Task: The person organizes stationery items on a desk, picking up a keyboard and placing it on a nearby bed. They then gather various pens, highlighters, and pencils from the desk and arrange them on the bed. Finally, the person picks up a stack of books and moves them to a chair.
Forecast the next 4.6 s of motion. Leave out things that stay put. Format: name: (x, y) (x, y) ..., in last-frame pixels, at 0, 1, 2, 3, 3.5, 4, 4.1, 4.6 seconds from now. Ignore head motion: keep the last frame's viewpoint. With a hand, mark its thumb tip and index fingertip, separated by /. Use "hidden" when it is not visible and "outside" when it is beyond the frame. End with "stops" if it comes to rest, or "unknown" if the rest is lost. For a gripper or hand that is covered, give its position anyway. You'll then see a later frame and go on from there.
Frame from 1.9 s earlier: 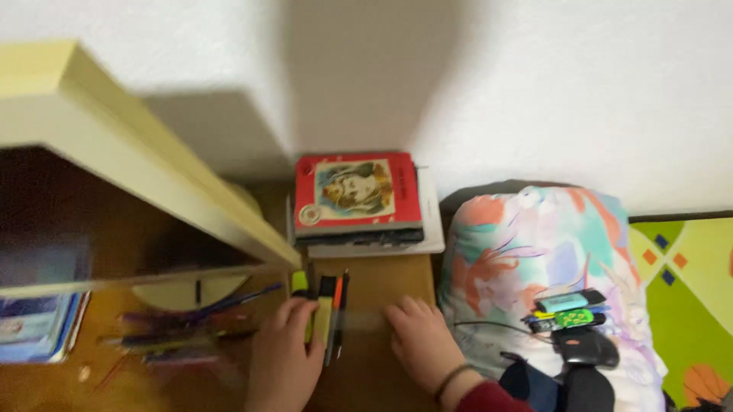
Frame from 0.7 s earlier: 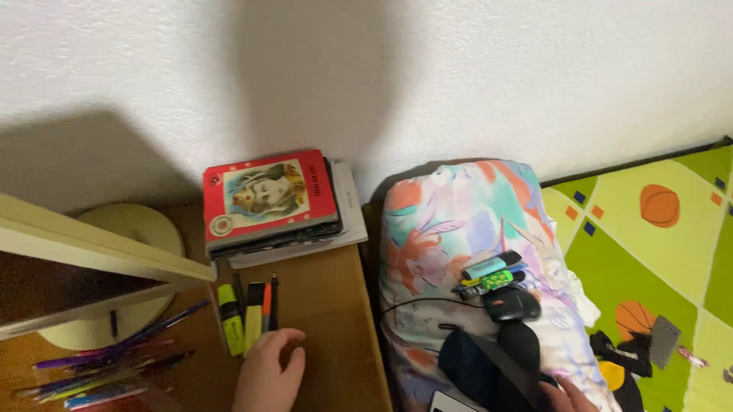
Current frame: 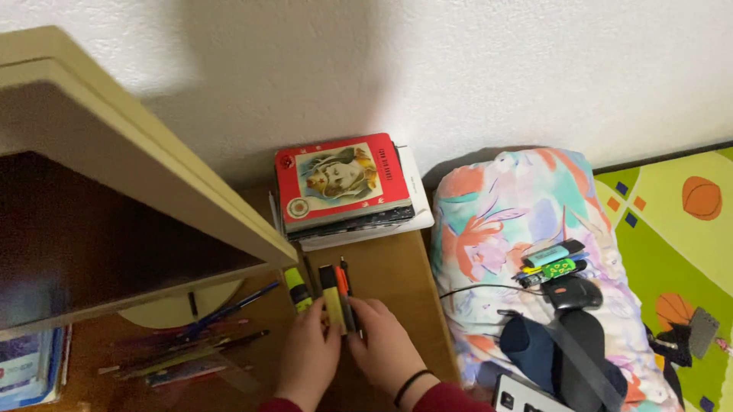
pale yellow highlighter with black cap: (332, 298) (362, 322) (485, 253) (538, 230) stops
gray marker with orange cap: (345, 295) (372, 319) (555, 245) (553, 241) stops
neon yellow highlighter: (298, 291) (298, 291) (298, 291) (298, 291) (300, 288) (318, 286) (328, 291) (375, 303)
black mechanical pencil: (347, 278) (347, 278) (347, 278) (347, 278) (347, 278) (378, 292) (378, 294) (415, 307)
dark pencil with yellow end: (309, 275) (309, 275) (309, 275) (309, 275) (309, 275) (326, 271) (336, 280) (386, 282)
left hand: (336, 319)/(333, 302) (371, 338)/(374, 342) (475, 278)/(478, 273) (447, 284)/(451, 281) (318, 296)/(281, 278) (328, 303)/(308, 291) (337, 308)/(321, 304) (378, 319)/(366, 319)
right hand: (352, 332)/(344, 302) (375, 352)/(378, 355) (545, 244)/(543, 251) (555, 222)/(554, 234) (424, 307)/(426, 313) (381, 323)/(396, 319) (387, 325)/(398, 323) (410, 323)/(418, 327)

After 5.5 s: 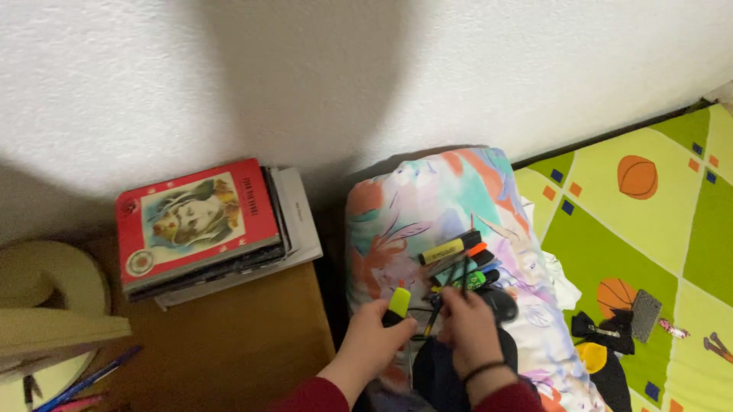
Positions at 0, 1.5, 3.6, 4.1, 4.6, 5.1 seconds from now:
neon yellow highlighter: (396, 307) (380, 297) (476, 296) stops
dark pencil with yellow end: (434, 315) (469, 263) hidden hidden hidden hidden
left hand: (412, 321)/(403, 328) (395, 291)/(396, 308) outside outside outside outside
right hand: (442, 291)/(447, 298) (452, 270)/(451, 284) outside outside/(183, 386) outside outside

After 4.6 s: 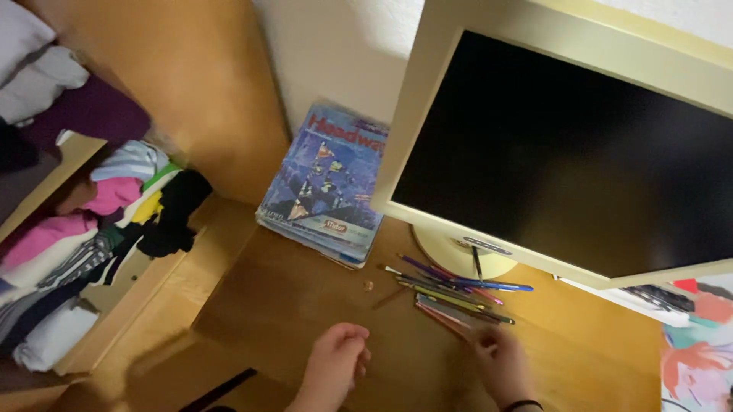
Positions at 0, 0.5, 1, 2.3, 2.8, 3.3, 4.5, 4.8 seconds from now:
short clear plastic ruler piece: (472, 330) (409, 343) (380, 343) (427, 353) (509, 395) outside hidden hidden
gray and yellow-green pencils: (444, 296) (444, 296) (427, 296) (481, 313) (548, 355) outside (730, 388) outside
long brown pencil: hidden hidden hidden (473, 361) (530, 380) (591, 411) (713, 369) (721, 370)
left hand: (357, 346)/(368, 339) (387, 345)/(391, 353) (356, 344)/(364, 349) (407, 359)/(411, 350) outside outside (677, 386)/(659, 378) (684, 383)/(670, 374)
right hand: (476, 344)/(472, 346) (450, 339)/(449, 309) (451, 332)/(452, 319) (474, 347)/(466, 355) (519, 381)/(508, 377) outside (692, 386)/(701, 392) (688, 372)/(693, 381)

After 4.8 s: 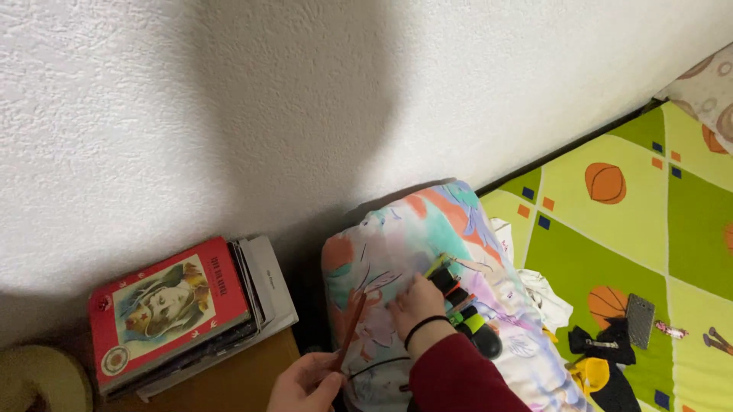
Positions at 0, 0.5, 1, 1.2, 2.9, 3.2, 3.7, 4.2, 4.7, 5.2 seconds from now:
long brown pencil: (349, 328) (375, 334) (415, 287) (417, 276) (418, 269) stops
left hand: (336, 368)/(339, 355) (356, 358)/(361, 349) (338, 343)/(345, 346) (343, 340)/(348, 349) outside outside outside outside outside outside
right hand: (397, 292)/(405, 296) (385, 308)/(380, 313) (427, 271)/(427, 276) (428, 268)/(427, 274) outside outside outside outside outside outside

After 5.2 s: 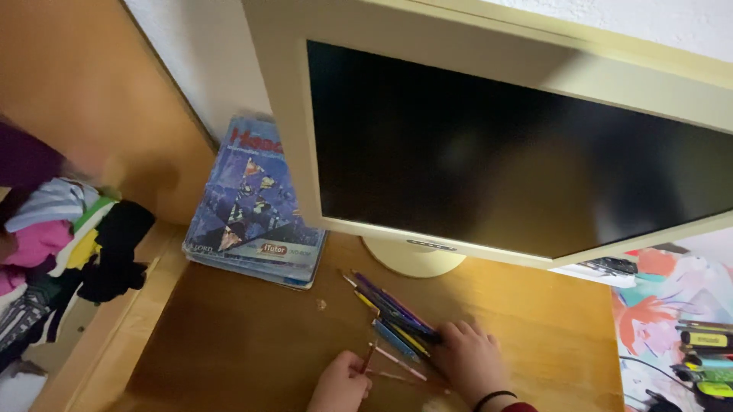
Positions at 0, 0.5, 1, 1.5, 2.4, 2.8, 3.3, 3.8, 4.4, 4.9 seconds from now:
blue pen: (418, 330) (431, 335) (453, 344) (503, 350) outside outside outside (711, 356) (722, 355) (722, 355)
thin black stick: hidden hidden (458, 292) (505, 334) outside outside hidden hidden hidden hidden
short red-brown pencil: (369, 357) (378, 359) (419, 348) (497, 366) (655, 401) (665, 375) (708, 375) (677, 372) (680, 388) hidden
left hand: (366, 382)/(366, 376) (379, 372)/(380, 367) (411, 369)/(424, 362) (482, 394)/(467, 402) outside (702, 388)/(687, 398) outside (700, 383)/(693, 394) (721, 406)/outside (615, 391)/(614, 399)
right hand: (432, 347)/(440, 342) (450, 349)/(450, 348) (447, 362)/(446, 364) (483, 387)/(477, 385) (702, 398)/(691, 392) (713, 367)/(697, 364) (721, 378)/(711, 376) (706, 357)/(702, 362) (703, 379)/(694, 383) (706, 363)/(692, 364)

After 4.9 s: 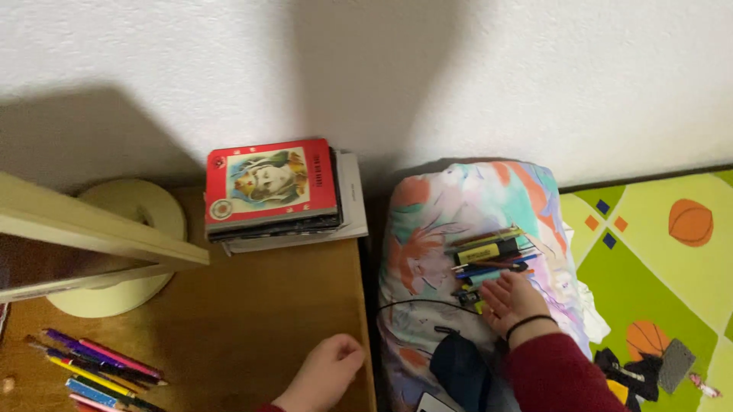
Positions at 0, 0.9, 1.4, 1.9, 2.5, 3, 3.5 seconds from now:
red pencil: hidden outside outside outside outside (219, 387) (366, 345)
black pencil with orange end: (97, 373) (97, 373) (104, 367) (108, 370) (133, 368) (280, 340) (479, 306)
left hand: (361, 354)/(361, 363) outside outside outside outside (193, 408)/(203, 405) (346, 352)/(353, 360)
right hand: (504, 272)/(497, 276) (221, 389)/(221, 388) (157, 381)/(165, 369) (172, 375)/(172, 373) (179, 380)/(197, 378) (300, 388)/(305, 395) (455, 326)/(453, 330)

